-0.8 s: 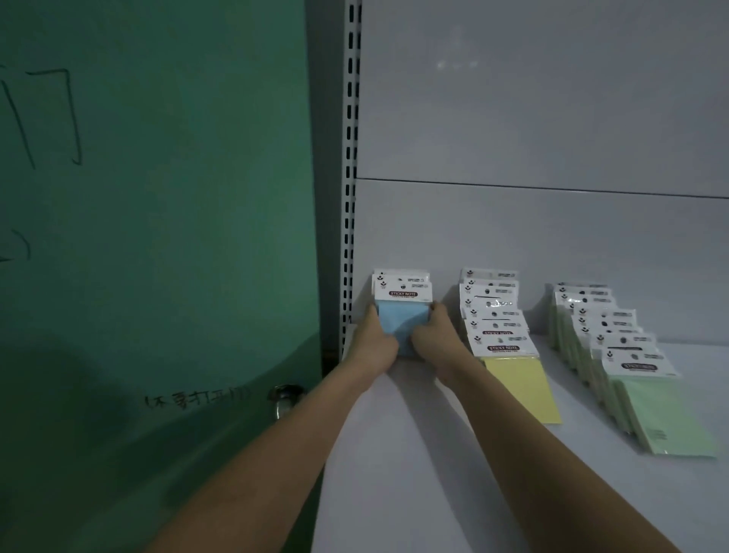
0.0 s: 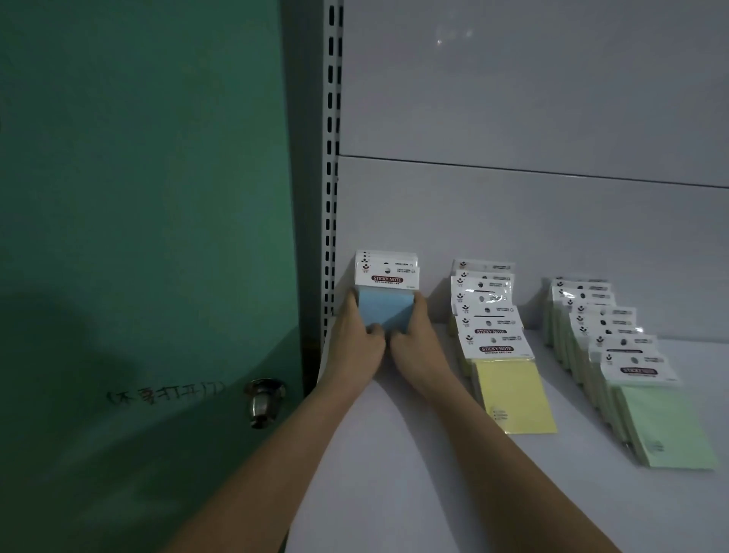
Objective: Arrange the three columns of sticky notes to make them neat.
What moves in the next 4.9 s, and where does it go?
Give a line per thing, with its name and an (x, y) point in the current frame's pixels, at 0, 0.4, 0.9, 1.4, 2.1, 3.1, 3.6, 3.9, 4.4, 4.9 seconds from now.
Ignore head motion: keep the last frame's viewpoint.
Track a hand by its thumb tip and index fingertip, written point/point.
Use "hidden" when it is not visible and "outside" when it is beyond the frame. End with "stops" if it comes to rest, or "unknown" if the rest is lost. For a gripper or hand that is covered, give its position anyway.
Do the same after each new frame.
stack of yellow sticky note packs: (497, 345) (497, 345) (497, 345) (496, 327) (490, 305) (494, 309) (495, 316) stops
stack of green sticky note packs: (622, 368) (622, 368) (622, 368) (622, 368) (622, 368) (622, 368) (622, 368) (625, 368) (579, 326) (580, 323)
left hand: (373, 327)/(360, 285) (370, 327)/(359, 285) (389, 301)/(399, 281) (514, 371)/(471, 308) (494, 340)/(492, 305) (503, 341)/(475, 300) (660, 372)/(593, 308) (686, 453)/(641, 357) (606, 376)/(583, 320) (606, 359)/(599, 321)
right hand: (391, 336)/(398, 292) (393, 338)/(392, 291) (487, 305)/(499, 252) (512, 379)/(526, 320) (496, 343)/(491, 311) (512, 340)/(509, 304) (681, 350)/(672, 301) (690, 457)/(647, 381) (614, 382)/(593, 318) (616, 379)/(586, 321)

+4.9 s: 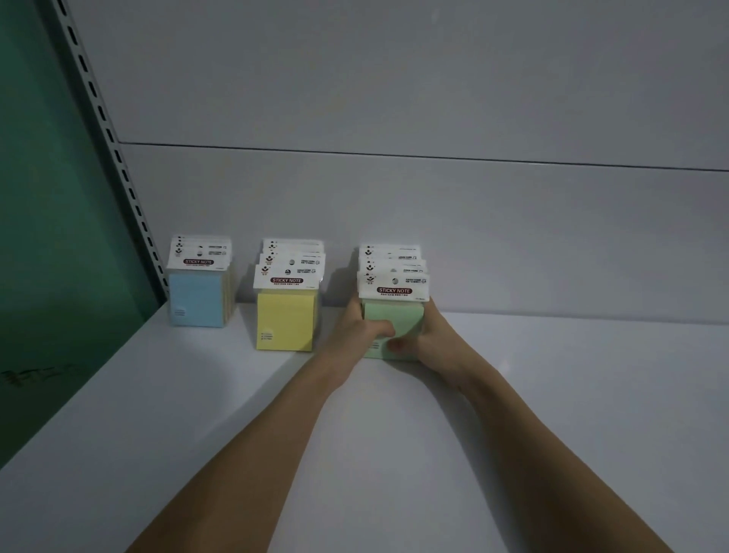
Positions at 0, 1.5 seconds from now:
left hand: (391, 333)/(393, 297) (355, 264)/(398, 280)
right hand: (394, 352)/(379, 297) (419, 266)/(394, 278)

